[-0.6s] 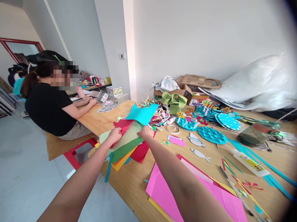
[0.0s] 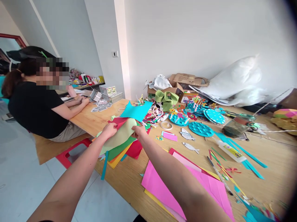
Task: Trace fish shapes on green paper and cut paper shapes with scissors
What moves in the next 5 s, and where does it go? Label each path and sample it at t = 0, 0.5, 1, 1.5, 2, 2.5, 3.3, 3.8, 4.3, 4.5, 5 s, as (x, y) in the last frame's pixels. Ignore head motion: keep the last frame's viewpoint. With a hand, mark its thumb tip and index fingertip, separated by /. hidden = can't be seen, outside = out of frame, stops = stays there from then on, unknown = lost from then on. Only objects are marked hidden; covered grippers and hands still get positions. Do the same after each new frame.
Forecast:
light green paper sheet: (121, 136) (154, 174) (178, 199) (181, 202) (185, 192) (183, 198) (193, 203) (185, 190) (180, 185) (184, 189) (192, 186)
red paper sheet with zigzag cut edge: (118, 122) (117, 127) (115, 132) stops
right hand: (129, 126)/(130, 126) (187, 151)/(181, 146) (201, 178)/(201, 172) (202, 171)/(207, 175) (216, 168)/(216, 173) (224, 172)/(223, 177) (235, 203)/(233, 209) (227, 212)/outside (230, 212)/(231, 221) (228, 210)/(233, 219) (241, 200)/(244, 208)

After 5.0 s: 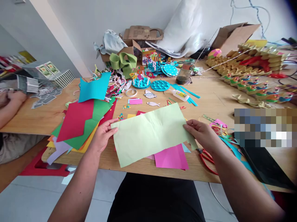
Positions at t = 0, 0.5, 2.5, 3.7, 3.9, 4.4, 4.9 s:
light green paper sheet: (151, 133) (157, 135) (142, 142) (141, 136) stops
slim white paper fish template: (153, 104) (153, 104) (153, 104) (153, 104) (153, 104) (154, 104) (168, 135)
left hand: (121, 129)/(118, 119) (125, 141)/(131, 137) (110, 139)/(109, 140) (161, 149)/(162, 147) (161, 149)/(157, 149) (159, 147)/(157, 148) (156, 149)/(158, 151)
right hand: (182, 125)/(184, 129) (184, 113)/(183, 117) (188, 120)/(189, 125) (176, 128)/(182, 135) (164, 109)/(163, 111) (158, 102)/(160, 104) (181, 139)/(178, 142)

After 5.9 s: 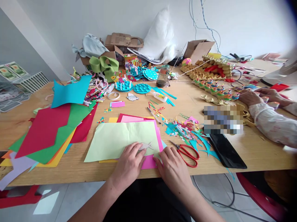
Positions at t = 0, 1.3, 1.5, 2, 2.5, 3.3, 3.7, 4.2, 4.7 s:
slim white paper fish template: (144, 147) (144, 149) (145, 149) (145, 149) (146, 149) (147, 147) (146, 147) (147, 145) (150, 144)
left hand: (144, 157)/(147, 151) (143, 157)/(147, 152) (143, 157)/(147, 152) (143, 157)/(147, 153) (142, 157)/(147, 149) (140, 154)/(146, 147) (140, 153)/(145, 147) (138, 155)/(146, 148) (144, 157)/(147, 147)
right hand: (157, 157)/(160, 162) (163, 155)/(162, 162) (175, 148)/(173, 154) (156, 145)/(148, 142) (152, 151)/(149, 146) (156, 146)/(151, 141) (154, 149)/(151, 143) (155, 147)/(153, 142) (162, 140)/(156, 137)

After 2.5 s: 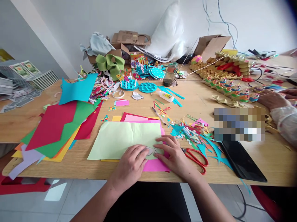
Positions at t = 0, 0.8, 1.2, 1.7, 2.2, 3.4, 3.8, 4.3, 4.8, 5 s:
right hand: (156, 153)/(153, 147) (161, 148)/(155, 143) (158, 151)/(155, 145) (159, 149)/(157, 143) (167, 143)/(161, 138) (164, 146)/(158, 142) (164, 146)/(158, 145) (163, 147)/(159, 146) (167, 145)/(158, 145) (167, 145)/(158, 145)

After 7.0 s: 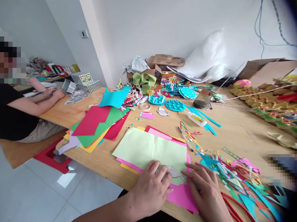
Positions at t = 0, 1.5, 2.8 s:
light green paper sheet: (151, 153) (151, 153) (155, 143)
slim white paper fish template: (175, 173) (176, 174) (210, 163)
left hand: (173, 189)/(172, 177) (165, 184)/(172, 171) (124, 134)/(120, 133)
right hand: (189, 178)/(183, 173) (184, 178)/(185, 176) (216, 179)/(211, 168)

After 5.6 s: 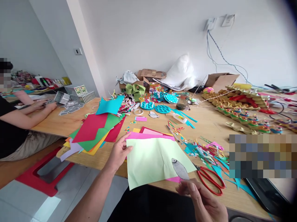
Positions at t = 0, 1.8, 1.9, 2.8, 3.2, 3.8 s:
light green paper sheet: (157, 160) hidden (151, 134) (160, 164) (149, 158) (152, 157)
slim white paper fish template: hidden (185, 71) (200, 90) (178, 146) (169, 136) (176, 130)

